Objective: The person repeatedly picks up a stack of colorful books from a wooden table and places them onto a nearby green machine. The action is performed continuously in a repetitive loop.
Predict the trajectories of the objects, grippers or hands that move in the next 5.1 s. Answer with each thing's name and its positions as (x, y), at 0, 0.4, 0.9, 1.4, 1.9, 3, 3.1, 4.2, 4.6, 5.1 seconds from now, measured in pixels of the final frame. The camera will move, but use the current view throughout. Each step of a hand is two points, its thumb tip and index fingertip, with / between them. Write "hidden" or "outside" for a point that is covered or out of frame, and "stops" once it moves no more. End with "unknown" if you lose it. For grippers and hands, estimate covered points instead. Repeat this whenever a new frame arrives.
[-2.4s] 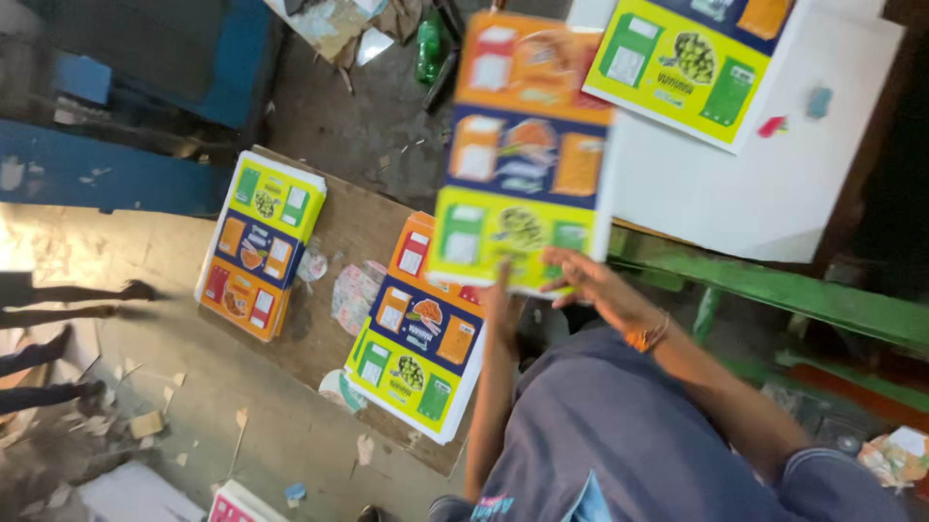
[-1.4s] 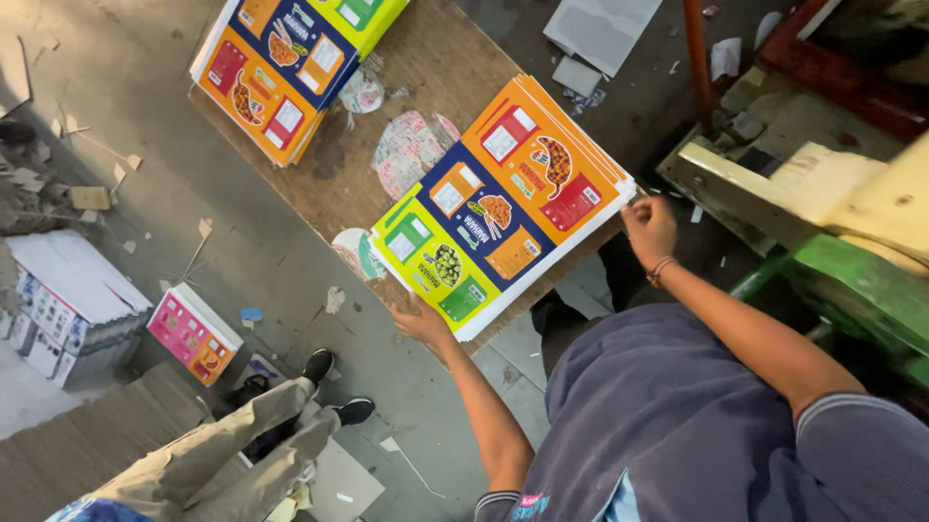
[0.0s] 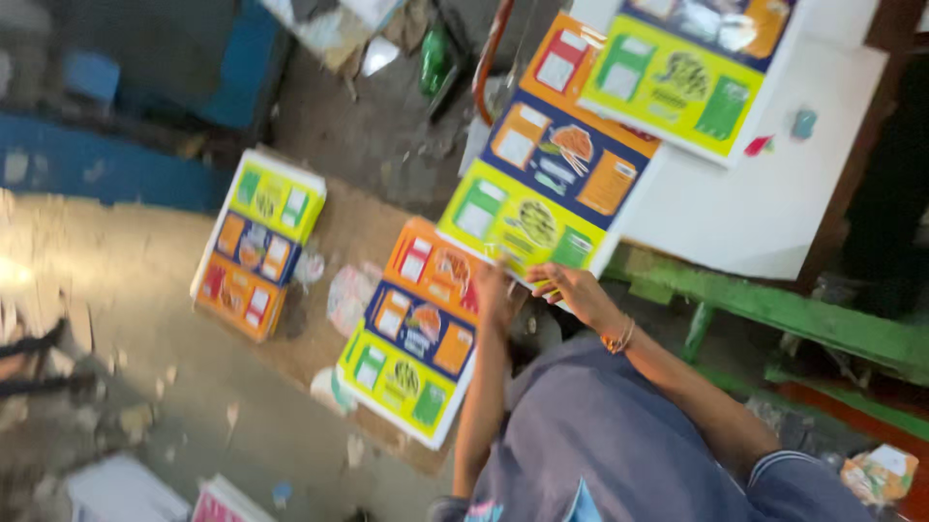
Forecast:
colorful printed sheet: (559, 162) (445, 308) (420, 323) (430, 325) (429, 328) hidden hidden hidden hidden hidden
colorful printed sheet: (700, 36) (700, 36) hidden hidden hidden (447, 298) (426, 304) (423, 318) (425, 327) (425, 327)
colorful printed sheet: hidden hidden hidden hidden hidden hidden hidden hidden (754, 71) (489, 257)
left hand: (503, 250)/(503, 248) (384, 390)/(368, 386) (366, 393)/(349, 393) (393, 396)/(363, 411) (494, 374)/(472, 341) (405, 381)/(385, 377) (391, 393)/(372, 392) (408, 286)/(382, 284) (505, 273)/(499, 264) (428, 346)/(406, 339)
right hand: (559, 261)/(543, 262) (548, 281)/(546, 283) (504, 285)/(512, 261) (513, 295)/(508, 268) (522, 317)/(518, 282) (552, 275)/(549, 272) (516, 280)/(518, 278) (478, 323)/(489, 325) (694, 114)/(733, 96) (582, 297)/(579, 290)

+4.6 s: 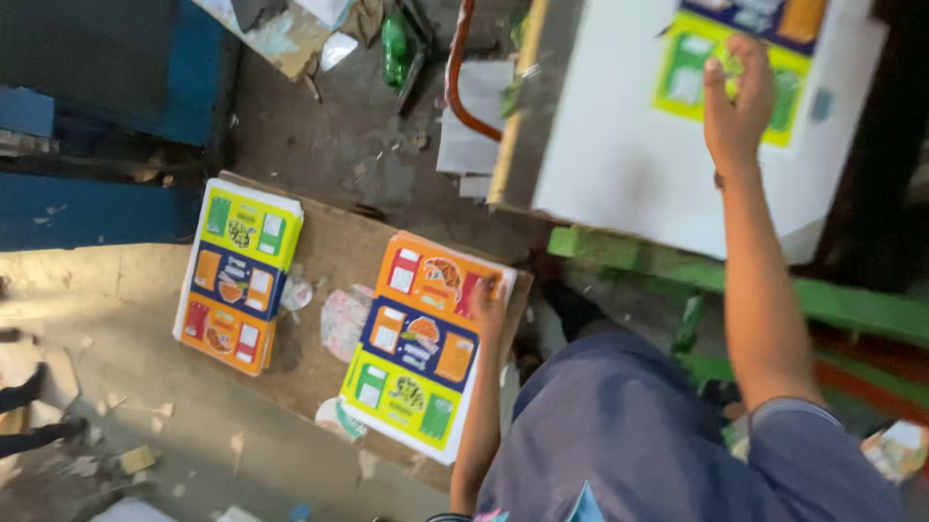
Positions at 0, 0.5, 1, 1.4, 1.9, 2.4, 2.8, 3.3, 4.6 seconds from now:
colorful printed sheet: (743, 36) (482, 259) (416, 345) (422, 335) (422, 339) (431, 344) (431, 344) hidden hidden
colorful printed sheet: hidden (745, 37) hidden hidden hidden (721, 77) (480, 248) (435, 328) (429, 338)
colorful printed sheet: hidden hidden hidden hidden hidden hidden (719, 73) hidden (808, 94)
left hand: (501, 273)/(492, 264) (432, 359)/(407, 354) (393, 422)/(378, 424) (392, 404)/(373, 428) (400, 405)/(375, 432) (553, 261)/(533, 240) (431, 357)/(409, 354) (406, 422)/(388, 433) (482, 353)/(454, 350)
right hand: (684, 89)/(722, 65) (585, 290)/(579, 281) (481, 273)/(484, 261) (486, 275)/(491, 256) (494, 303)/(492, 275) (646, 140)/(698, 121) (577, 280)/(572, 269) (498, 287)/(505, 280) (770, 149)/(820, 107)

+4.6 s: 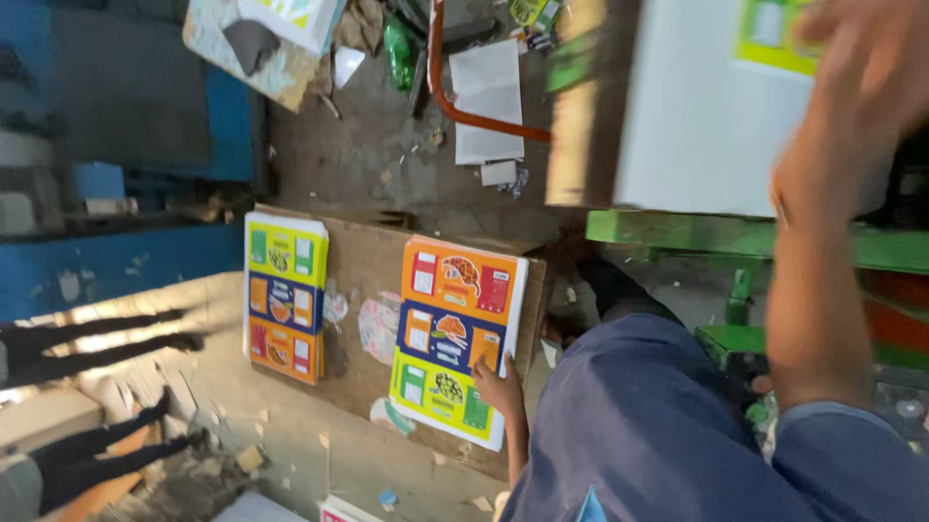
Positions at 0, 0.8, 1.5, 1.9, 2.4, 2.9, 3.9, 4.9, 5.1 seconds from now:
colorful printed sheet: (781, 29) (471, 343) (435, 337) (448, 337) (436, 354) (436, 354) hidden hidden hidden
colorful printed sheet: hidden hidden hidden hidden (777, 20) (552, 213) (452, 332) (453, 340) (453, 340)
colorful printed sheet: hidden hidden hidden hidden hidden (687, 3) hidden (709, 36) (595, 54)
left hand: (509, 345)/(482, 345) (458, 419)/(441, 421) (453, 403)/(431, 426) (446, 396)/(424, 418) (478, 341)/(443, 355) (485, 313)/(468, 307) (455, 408)/(445, 416) (512, 370)/(477, 354) (516, 339)/(480, 327)
right hand: (750, 98)/(801, 40) (543, 263)/(541, 252) (508, 282)/(508, 245) (533, 286)/(519, 242) (758, 78)/(811, 13) (573, 272)/(577, 262) (531, 289)/(499, 250) (736, 28)/outside (571, 204)/(589, 176)

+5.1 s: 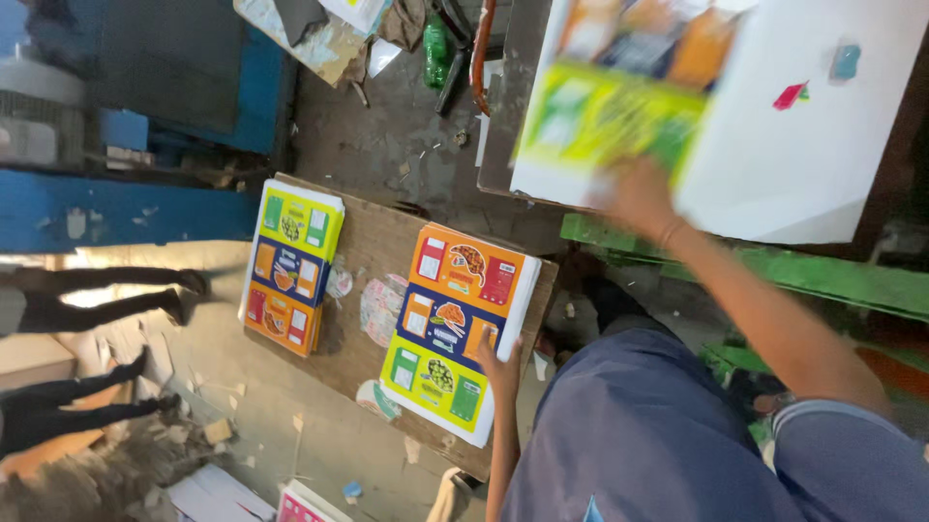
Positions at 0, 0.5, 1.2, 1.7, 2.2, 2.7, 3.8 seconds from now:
colorful printed sheet: (639, 65) (488, 306) (452, 323) (454, 323) (454, 326) (452, 327) (456, 333)
left hand: (519, 335)/(485, 319) (443, 392)/(420, 387) (455, 404)/(422, 426) (494, 417)/(456, 431) (496, 417)/(465, 433) (471, 412)/(458, 426) (543, 446)/(535, 456)
right hand: (593, 208)/(615, 184) (565, 257)/(562, 244) (524, 267)/(523, 246) (538, 277)/(530, 257) (539, 270)/(528, 256) (538, 268)/(520, 256) (562, 312)/(559, 294)

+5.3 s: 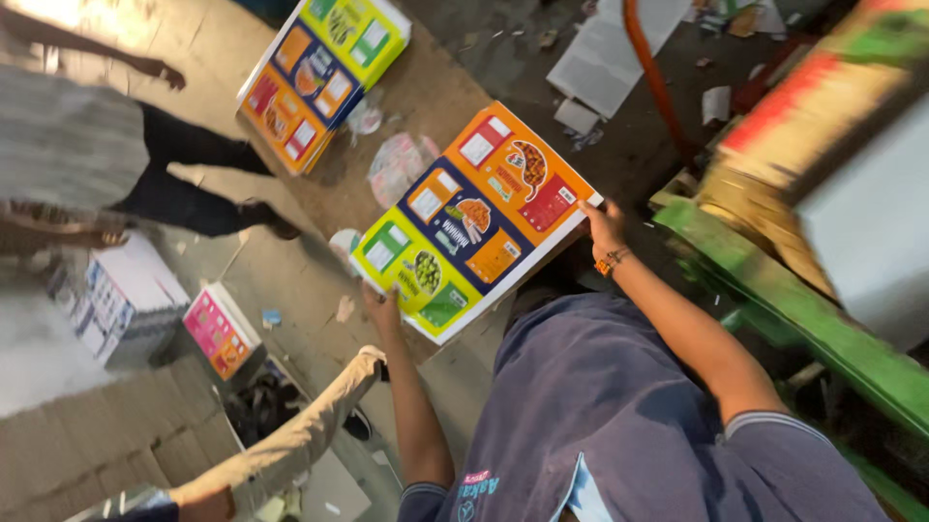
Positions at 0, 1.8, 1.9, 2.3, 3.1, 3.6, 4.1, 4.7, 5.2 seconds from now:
colorful printed sheet: hidden (784, 112) (708, 120) (503, 208) (469, 225) (469, 231) (469, 231) (469, 231) hidden
colorful printed sheet: hidden outside outside outside hidden hidden outside (508, 229) (470, 229)
left hand: (395, 273)/(364, 258) (628, 191)/(623, 162) (586, 173)/(575, 151) (430, 281)/(416, 266) (413, 274)/(384, 282) (527, 245)/(506, 228) (603, 215)/(600, 192) (417, 247)/(397, 234) (391, 264)/(372, 257)
right hand: (576, 188)/(581, 181) (693, 153)/(709, 135) (633, 190)/(618, 178) (632, 196)/(625, 189) (565, 200)/(574, 181) (630, 263)/(641, 254) (863, 79)/outside (649, 201)/(638, 203) (568, 219)/(589, 185)

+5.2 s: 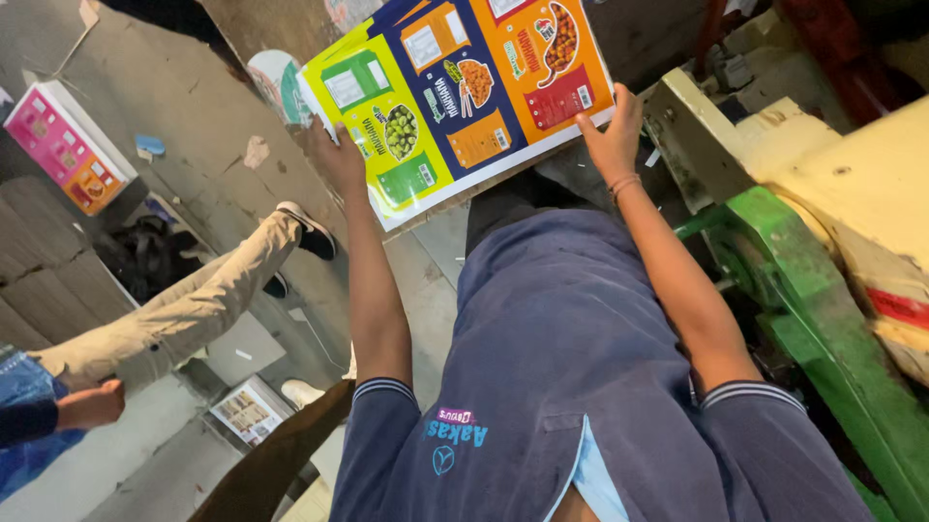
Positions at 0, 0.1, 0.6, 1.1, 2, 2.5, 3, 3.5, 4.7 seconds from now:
colorful printed sheet: hidden hidden hidden outside (446, 77) (459, 81) (455, 87) (455, 87) hidden
colorful printed sheet: hidden hidden hidden hidden hidden hidden hidden outside (458, 73)
left hand: (336, 110)/(310, 93) (331, 103)/(303, 86) (358, 108)/(323, 110) (645, 140)/(651, 112) (339, 113)/(316, 104) (359, 123)/(297, 102) (476, 158)/(452, 115) (549, 136)/(540, 82) (356, 124)/(308, 110)
right hand: (575, 103)/(617, 64) (589, 120)/(630, 80) (623, 192)/(642, 160) outside (573, 73)/(585, 61) (582, 81)/(609, 63) (631, 135)/(664, 115) outside (571, 75)/(602, 49)

